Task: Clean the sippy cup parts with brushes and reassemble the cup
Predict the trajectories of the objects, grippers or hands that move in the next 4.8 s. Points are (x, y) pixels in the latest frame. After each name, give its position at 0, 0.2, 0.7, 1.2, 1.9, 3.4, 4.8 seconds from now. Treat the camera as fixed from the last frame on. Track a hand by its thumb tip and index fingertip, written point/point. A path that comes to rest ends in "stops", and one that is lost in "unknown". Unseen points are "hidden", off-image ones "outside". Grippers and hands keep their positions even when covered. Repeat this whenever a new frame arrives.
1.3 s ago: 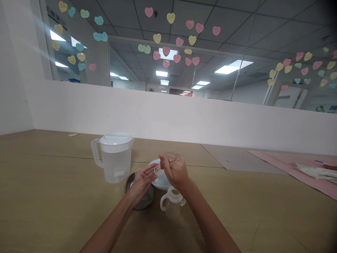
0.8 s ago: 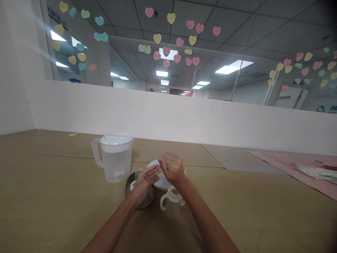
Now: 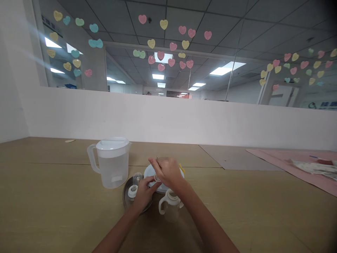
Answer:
thin wire cleaning brush: (157, 164) (157, 165) hidden hidden hidden (166, 170) (157, 181)
clear silicone nipple: (157, 178) (156, 179) (155, 178) hidden hidden (153, 183) (164, 180)
left hand: (162, 183)/(162, 181) (159, 181)/(161, 184) (157, 181)/(159, 183) (156, 179)/(157, 181) (156, 180)/(159, 182) (158, 183)/(157, 184) (135, 185)/(139, 181)
right hand: (152, 160)/(155, 168) (152, 159)/(157, 173) (152, 166)/(152, 169) (146, 170)/(152, 181) (150, 170)/(156, 179) (175, 165)/(177, 171) (167, 186)/(164, 185)

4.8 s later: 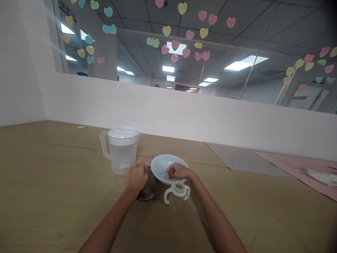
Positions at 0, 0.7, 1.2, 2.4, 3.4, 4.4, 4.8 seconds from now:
clear silicone nipple: (170, 171) (177, 157) (177, 165) (161, 165) (159, 166) (155, 169) (154, 169)
white screw collar ring: hidden (146, 173) (147, 171) (157, 168) (156, 168) (154, 169) (153, 169)
left hand: (142, 173)/(146, 170) (142, 168)/(143, 171) (143, 170)/(144, 169) (151, 163)/(155, 161) (156, 166)/(158, 165) stops
right hand: (172, 178)/(169, 176) (179, 162)/(182, 159) (177, 174)/(170, 162) (161, 166)/(162, 165) (163, 163)/(158, 165) (156, 163)/(156, 166) (155, 166)/(155, 167)

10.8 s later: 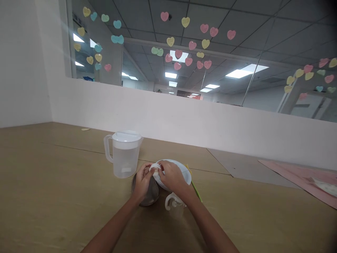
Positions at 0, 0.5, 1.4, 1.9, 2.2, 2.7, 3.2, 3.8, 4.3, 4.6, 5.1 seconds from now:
clear silicone nipple: (156, 168) (156, 168) (156, 167) (153, 179) (153, 175) (186, 169) (178, 185) stops
white screw collar ring: (155, 169) (154, 170) (153, 171) (151, 185) (151, 182) (184, 177) (177, 193) stops
left hand: (155, 168)/(154, 166) (153, 170)/(153, 169) (153, 176)/(153, 165) unknown
right hand: (160, 169)/(158, 168) (158, 171)/(157, 171) (156, 164)/(158, 170) (151, 177)/(158, 183) (150, 176)/(160, 182) (188, 172)/(185, 171) (184, 184)/(175, 187) (186, 183)/(174, 187) (185, 181)/(175, 188) (186, 183)/(173, 184) (183, 186)/(174, 184)

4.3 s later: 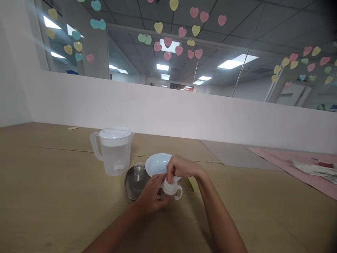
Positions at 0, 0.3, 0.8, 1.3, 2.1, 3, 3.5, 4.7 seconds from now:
clear dome cap: (138, 171) (138, 171) (138, 171) (138, 170) (148, 162) (164, 179) (164, 181) (167, 178)
left hand: (169, 196)/(171, 178) (169, 195)/(171, 178) (170, 195)/(170, 179) (149, 172)/(149, 159) (147, 169)/(140, 161) (167, 191)/(165, 174) (168, 188)/(166, 180) (171, 192)/(168, 181)
right hand: (178, 174)/(167, 182) (178, 176)/(165, 179) (175, 179)/(166, 178) (170, 180)/(169, 178) (153, 176)/(153, 157) (163, 191)/(161, 172) (164, 188)/(158, 161) (162, 188)/(162, 177)

